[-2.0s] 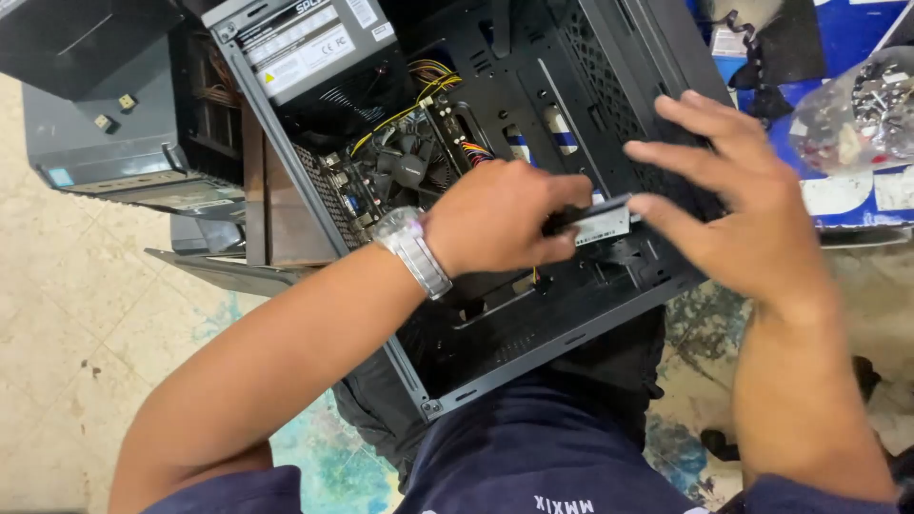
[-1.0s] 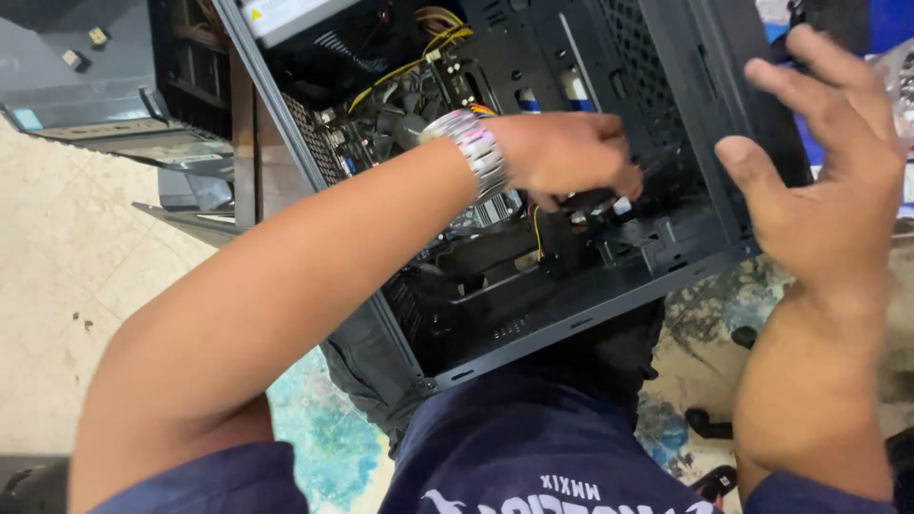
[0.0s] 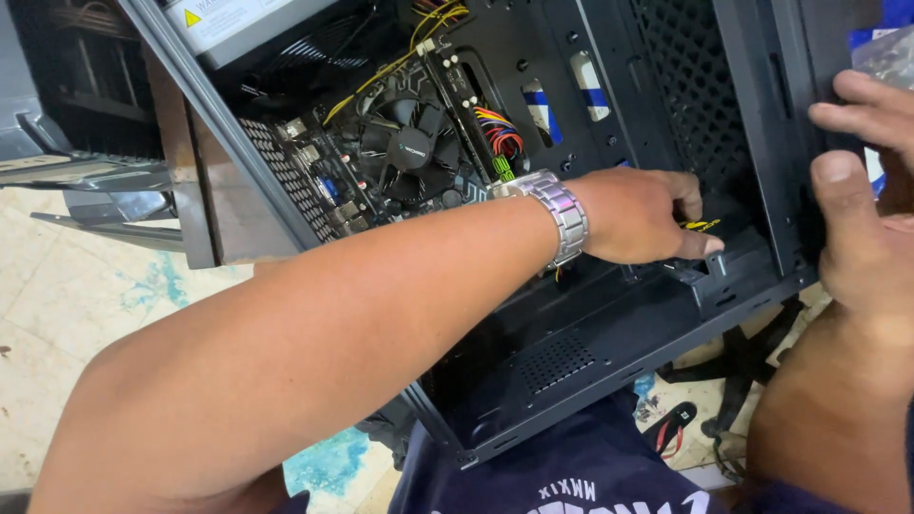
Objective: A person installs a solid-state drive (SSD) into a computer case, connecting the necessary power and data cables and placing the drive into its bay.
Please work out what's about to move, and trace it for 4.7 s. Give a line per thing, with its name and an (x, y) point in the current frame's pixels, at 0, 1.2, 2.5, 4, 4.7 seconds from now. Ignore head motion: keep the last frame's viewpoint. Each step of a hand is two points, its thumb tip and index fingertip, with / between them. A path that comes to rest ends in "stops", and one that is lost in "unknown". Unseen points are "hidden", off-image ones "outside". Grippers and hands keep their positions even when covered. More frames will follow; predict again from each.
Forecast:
black SSD with yellow logo: (697, 228) (715, 248) (739, 251) (663, 314) (681, 301)
open black computer case with motherboard: (493, 164) (549, 195) (576, 174) (519, 172) (529, 173)
left hand: (719, 249)/(691, 227) (726, 279)/(716, 237) (750, 290)/(732, 240) (649, 366)/(586, 314) (683, 352)/(671, 256)
right hand: (826, 160)/(826, 113) outside outside (800, 136)/(849, 77) (804, 132)/(860, 71)

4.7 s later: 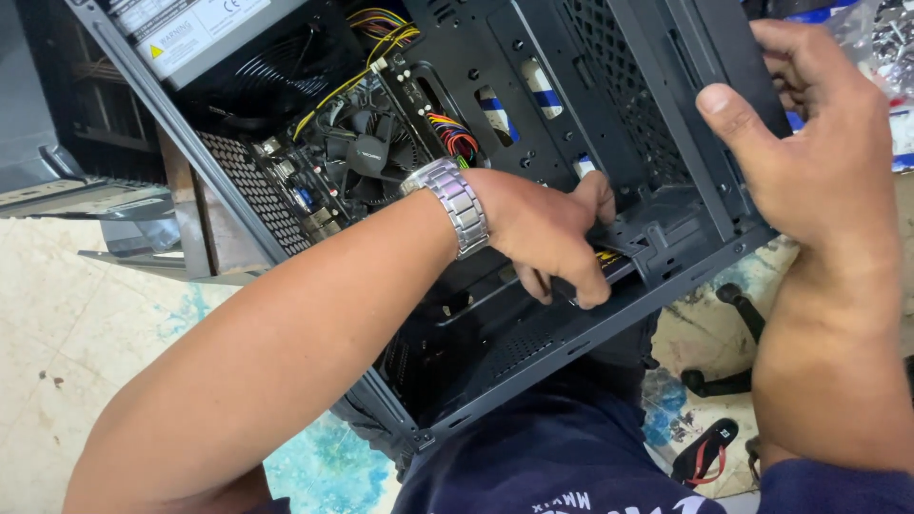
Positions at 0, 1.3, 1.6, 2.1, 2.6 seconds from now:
black SSD with yellow logo: (606, 266) (619, 260) (596, 268) (515, 259) (535, 238)
left hand: (596, 307)/(605, 228) (629, 297)/(624, 202) (574, 304)/(594, 226) (576, 236)/(533, 231) (515, 192)/(542, 209)

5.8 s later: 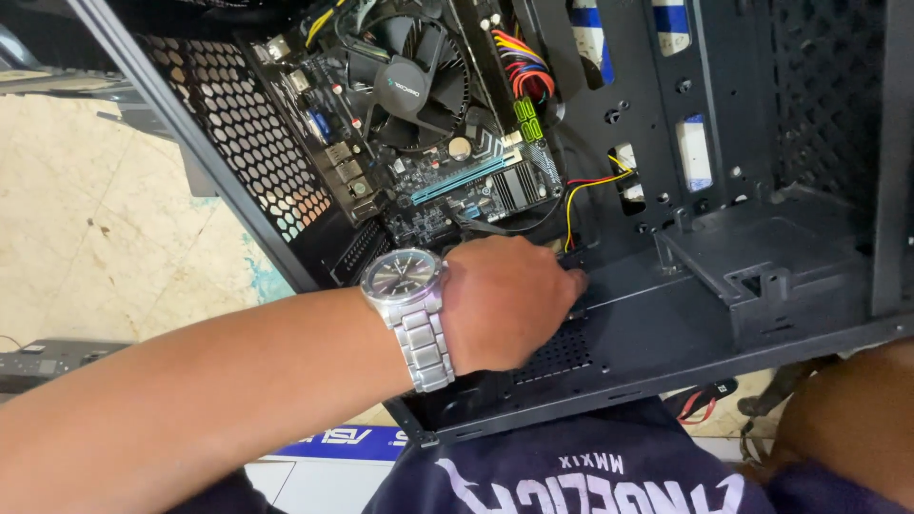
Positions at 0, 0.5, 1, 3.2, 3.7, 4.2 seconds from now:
black SSD with yellow logo: hidden hidden (571, 313) (419, 165) (476, 225) (545, 337)
open black computer case with motherboard: hidden hidden (537, 129) hidden hidden (553, 197)
left hand: (515, 308)/(559, 297) (521, 321)/(537, 307) (547, 338)/(551, 286) (413, 268)/(453, 139) (474, 329)/(524, 173) (555, 393)/(585, 295)

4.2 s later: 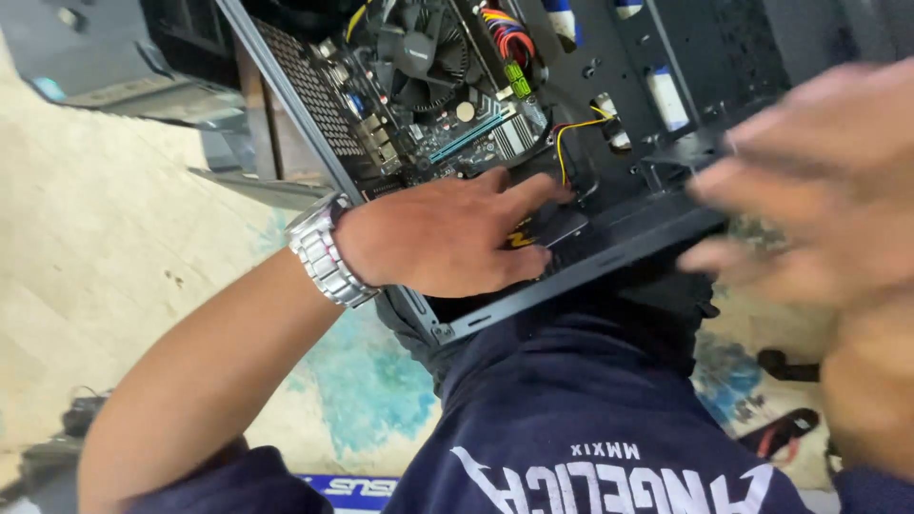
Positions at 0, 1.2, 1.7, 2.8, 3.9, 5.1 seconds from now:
open black computer case with motherboard: (528, 93) (581, 21) outside outside outside outside
left hand: (548, 257)/(574, 196) (471, 327)/(551, 243) (372, 283)/(408, 176) (303, 334)/(417, 188) (327, 321)/(476, 153) (280, 331)/(387, 216)
right hand: (732, 283)/(746, 219) (620, 166)/(617, 53) (602, 29)/outside (648, 9)/outside (674, 17)/outside (660, 23)/outside

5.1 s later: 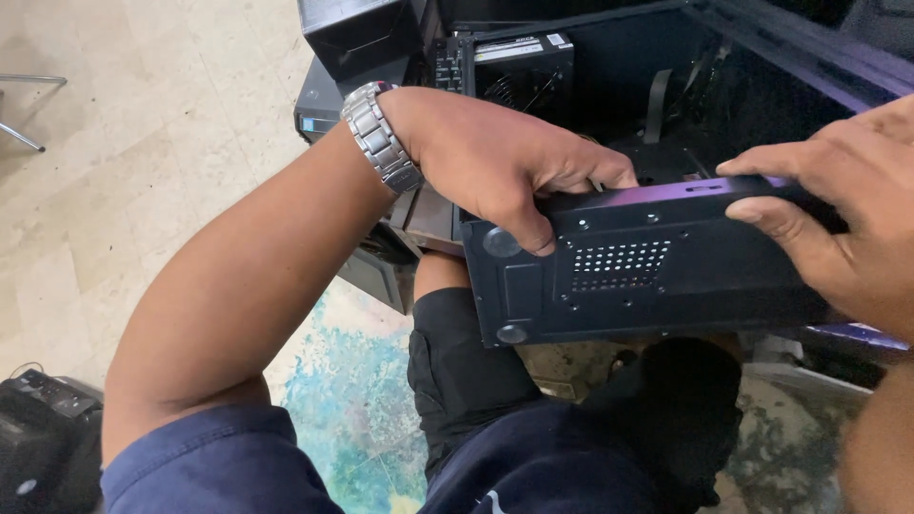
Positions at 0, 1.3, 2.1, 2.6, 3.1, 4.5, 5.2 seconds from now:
black SSD with yellow logo: hidden hidden hidden (680, 303) hidden hidden (599, 376)
open black computer case with motherboard: (671, 143) (663, 201) (658, 245) (655, 243) (645, 235) (647, 271) (650, 279)
left hand: (554, 262)/(619, 233) (594, 379)/(629, 343) (645, 368)/(624, 373) (626, 379)/(636, 381) (621, 368)/(643, 374) (634, 384)/(646, 391) (625, 363)/(649, 371)
right hand: (734, 214)/(741, 159) (709, 345)/(707, 301) (677, 380)/(682, 355) (684, 381)/(684, 364) (682, 382)/(684, 357) stops

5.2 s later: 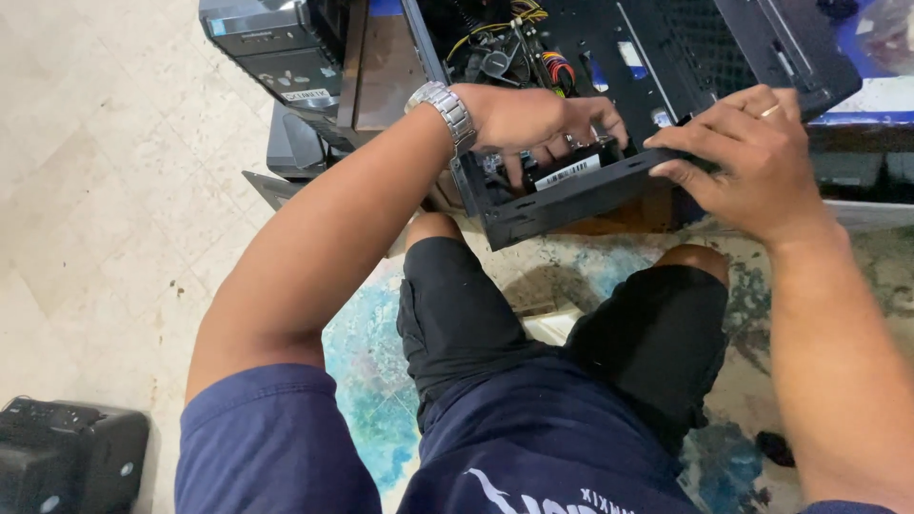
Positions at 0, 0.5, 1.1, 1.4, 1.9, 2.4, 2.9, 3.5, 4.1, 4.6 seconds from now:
open black computer case with motherboard: (607, 71) (610, 73) (616, 84) (618, 87) (616, 90) (617, 91) (617, 92) (618, 96) (612, 83) (590, 26)
left hand: (593, 134)/(620, 147) (605, 133)/(627, 145) (536, 229)/(606, 171) (541, 232)/(594, 194) (544, 234)/(588, 195) (546, 234)/(595, 193) (549, 230)/(593, 196) (546, 231)/(596, 194) (594, 176)/(595, 189) (599, 164)/(607, 166)

